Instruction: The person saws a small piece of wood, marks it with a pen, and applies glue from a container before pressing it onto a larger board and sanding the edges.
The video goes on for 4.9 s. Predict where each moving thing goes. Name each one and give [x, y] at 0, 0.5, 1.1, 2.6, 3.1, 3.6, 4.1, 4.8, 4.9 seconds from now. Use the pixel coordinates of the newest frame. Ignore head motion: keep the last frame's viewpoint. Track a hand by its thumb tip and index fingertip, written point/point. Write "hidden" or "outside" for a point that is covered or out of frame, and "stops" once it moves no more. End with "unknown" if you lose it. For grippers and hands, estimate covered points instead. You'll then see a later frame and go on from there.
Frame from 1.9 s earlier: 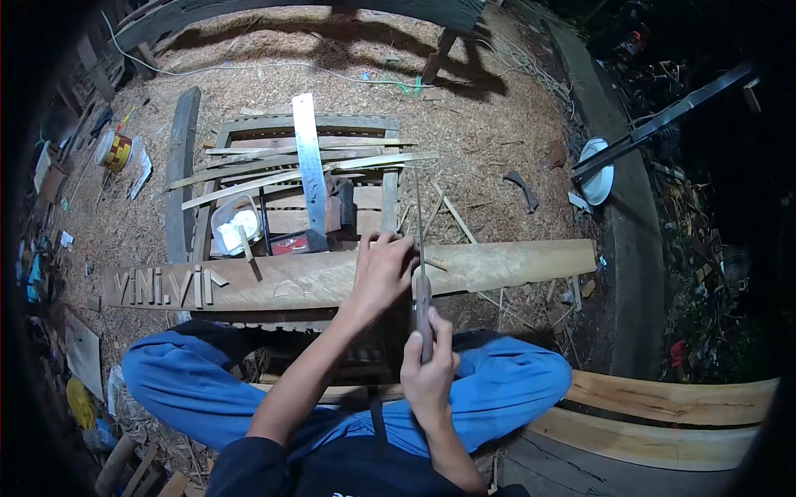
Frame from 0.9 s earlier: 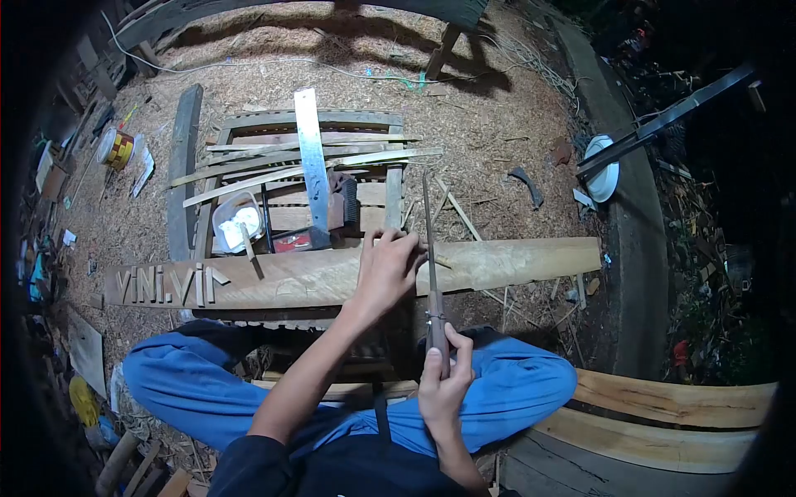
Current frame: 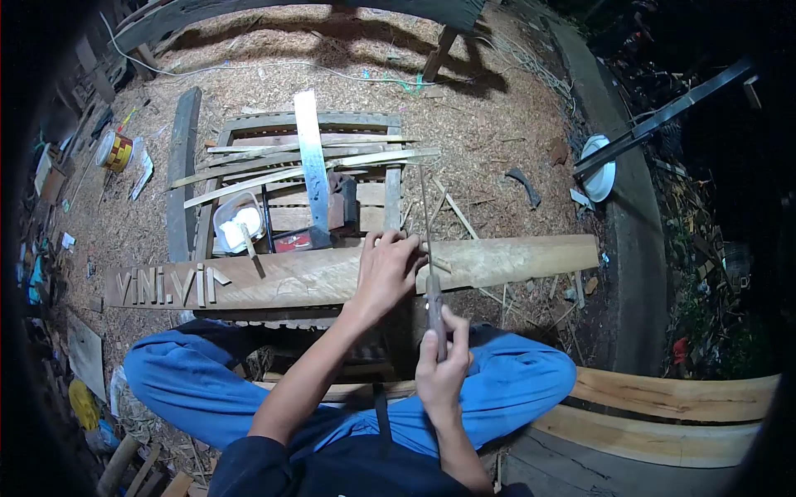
hand saw with brown handle: [432, 273] [431, 288] [434, 282] [439, 287] [441, 287] [450, 275] [439, 270] [438, 277] [435, 263]
right hand: [432, 331]/[445, 309] [424, 346]/[439, 324] [436, 341]/[448, 318] [444, 341]/[455, 318] [449, 340]/[459, 318] [463, 333]/[470, 312] [452, 327]/[458, 307] [447, 330]/[455, 310] [443, 323]/[452, 304]

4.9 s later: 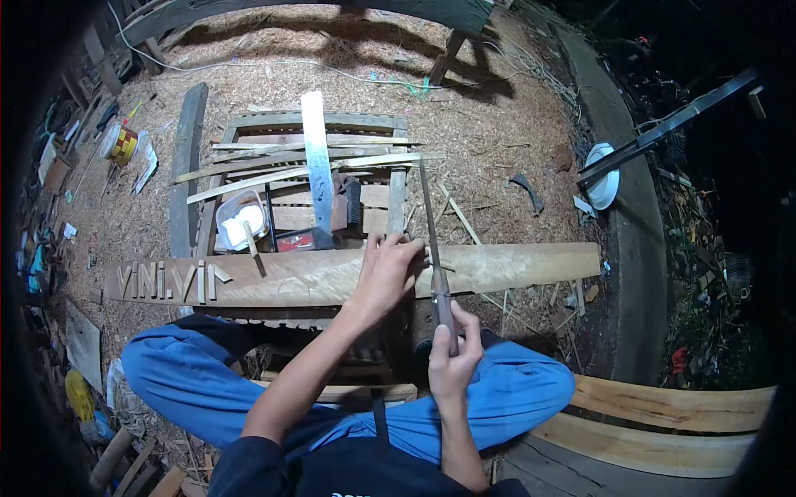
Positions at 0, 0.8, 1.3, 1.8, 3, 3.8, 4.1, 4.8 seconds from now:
hand saw with brown handle: [438, 267] [440, 273] [440, 273] [461, 234] [340, 192] stops
small flat wood strip: [442, 266] [443, 262] [442, 266] [422, 254] [293, 229] [328, 270] [326, 270] [313, 273]
left hand: [422, 261]/[421, 250] [417, 259]/[417, 248] [421, 261]/[421, 249] [404, 259]/[400, 247] [275, 250]/[272, 230] [320, 280]/[319, 257] [317, 279]/[315, 255] [312, 279]/[308, 255]
right hand: [444, 327]/[453, 309] [447, 333]/[455, 313] [446, 331]/[455, 312] [462, 297]/[472, 277] [324, 275]/[320, 240] [348, 292]/[336, 260] [348, 294]/[336, 258] [335, 298]/[323, 254]

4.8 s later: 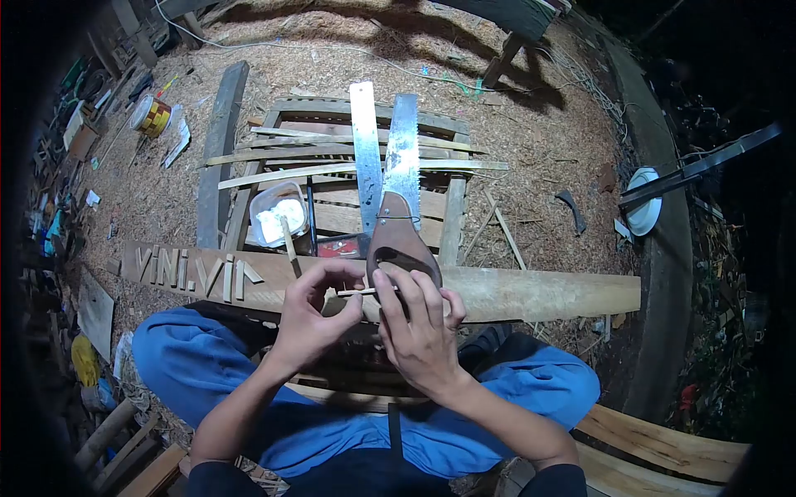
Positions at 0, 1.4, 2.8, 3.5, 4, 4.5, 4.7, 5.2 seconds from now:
small flat wood strip: [362, 291] [381, 288] [377, 281] [488, 288] [474, 293] [366, 300] [304, 310] [247, 293]
left hand: [361, 297]/[358, 270] [377, 297]/[369, 285] [360, 290]/[367, 269] [440, 321]/[466, 295] [435, 327]/[458, 298] [334, 319]/[340, 299] [266, 305]/[267, 284] [231, 310]/[224, 288]
right hand: [381, 318]/[377, 272] [394, 295]/[394, 276] [396, 288]/[395, 283] [486, 285]/[481, 265] [485, 277]/[481, 269] [383, 296]/[388, 286] [319, 305]/[321, 294] [263, 295]/[265, 277]

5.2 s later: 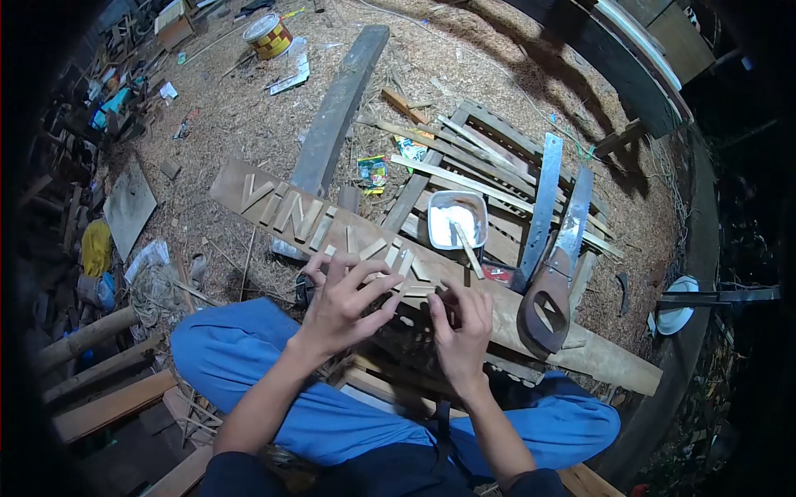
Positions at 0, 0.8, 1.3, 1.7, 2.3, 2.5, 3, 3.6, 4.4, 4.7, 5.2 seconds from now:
right hand: [433, 298]/[444, 282] [424, 296]/[436, 285] [424, 295]/[437, 284] [424, 297]/[438, 284] [425, 295]/[439, 283] [425, 294]/[437, 274] [424, 294]/[431, 271] [423, 295]/[425, 278] [423, 290]/[435, 257] [423, 291]/[433, 262] [424, 292]/[435, 264]

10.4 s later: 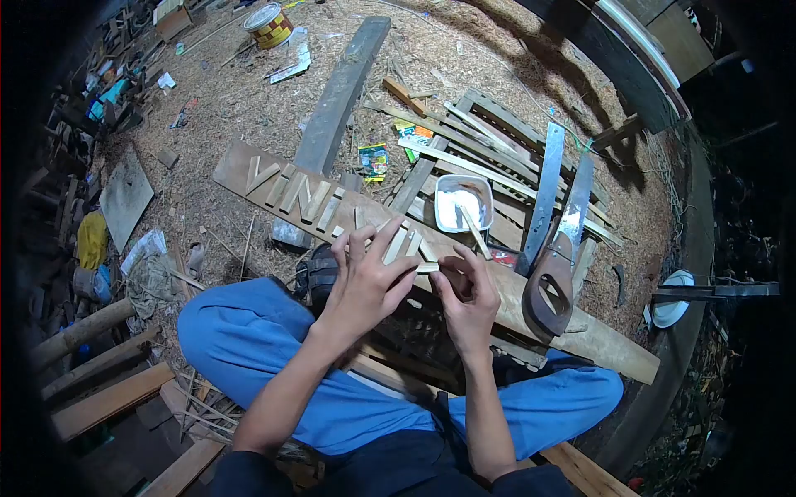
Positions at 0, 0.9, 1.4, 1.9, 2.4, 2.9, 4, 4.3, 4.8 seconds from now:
hand saw with brown handle: [565, 242] [565, 242] [565, 242] [565, 242] [565, 242] [565, 242] [565, 242] [567, 242] [584, 256]
small flat wood strip: [427, 267] [423, 267] [422, 267] [422, 266] [422, 267] [430, 271] [584, 282] [575, 276] [595, 285]
left hand: [409, 276]/[414, 261] [407, 278]/[411, 249] [406, 277]/[409, 254] [408, 278]/[409, 256] [407, 278]/[409, 257] [410, 279]/[414, 263] [529, 293]/[544, 271] [546, 290]/[557, 267] [561, 282]/[575, 255]
right hand: [436, 273]/[456, 244] [435, 273]/[457, 242] [435, 273]/[457, 243] [435, 273]/[457, 242] [435, 273]/[457, 243] [441, 279]/[459, 253] [577, 283]/[582, 280] [577, 279]/[578, 278] [596, 286]/[596, 285]

